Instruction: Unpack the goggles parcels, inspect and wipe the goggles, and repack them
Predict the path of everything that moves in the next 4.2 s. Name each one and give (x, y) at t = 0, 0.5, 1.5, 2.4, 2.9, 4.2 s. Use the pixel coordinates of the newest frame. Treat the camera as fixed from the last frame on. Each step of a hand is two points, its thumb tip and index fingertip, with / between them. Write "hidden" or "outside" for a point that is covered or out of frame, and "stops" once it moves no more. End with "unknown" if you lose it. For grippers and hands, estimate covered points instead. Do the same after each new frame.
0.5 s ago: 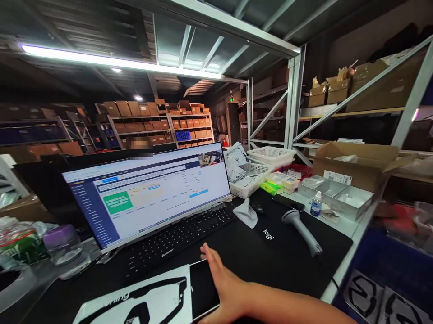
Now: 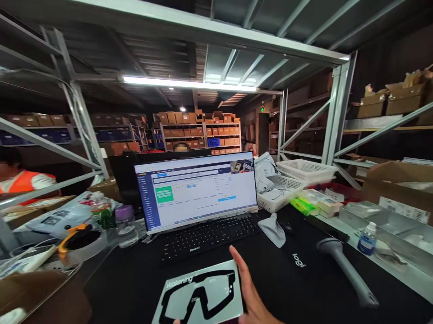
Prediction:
right hand: (229, 316)/(232, 254) (283, 225)/(284, 215) (279, 225)/(278, 219) (279, 223)/(278, 216) (264, 226)/(259, 220) (201, 242)/(202, 244)

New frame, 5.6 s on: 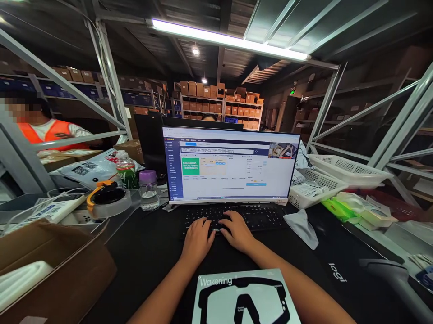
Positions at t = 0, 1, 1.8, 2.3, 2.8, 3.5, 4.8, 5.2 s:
right hand: (221, 231)/(218, 224) (225, 228)/(220, 215) (243, 220)/(233, 225) (227, 229)/(223, 221) (223, 231)/(219, 222) (221, 228)/(219, 216) (224, 225)/(220, 219) (214, 232)/(213, 221)

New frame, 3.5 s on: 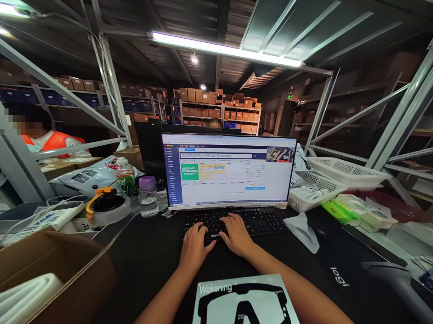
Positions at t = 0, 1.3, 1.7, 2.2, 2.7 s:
right hand: (221, 233)/(219, 221) (224, 230)/(220, 224) (214, 238)/(212, 226) (228, 234)/(226, 210) (296, 221)/(294, 215)

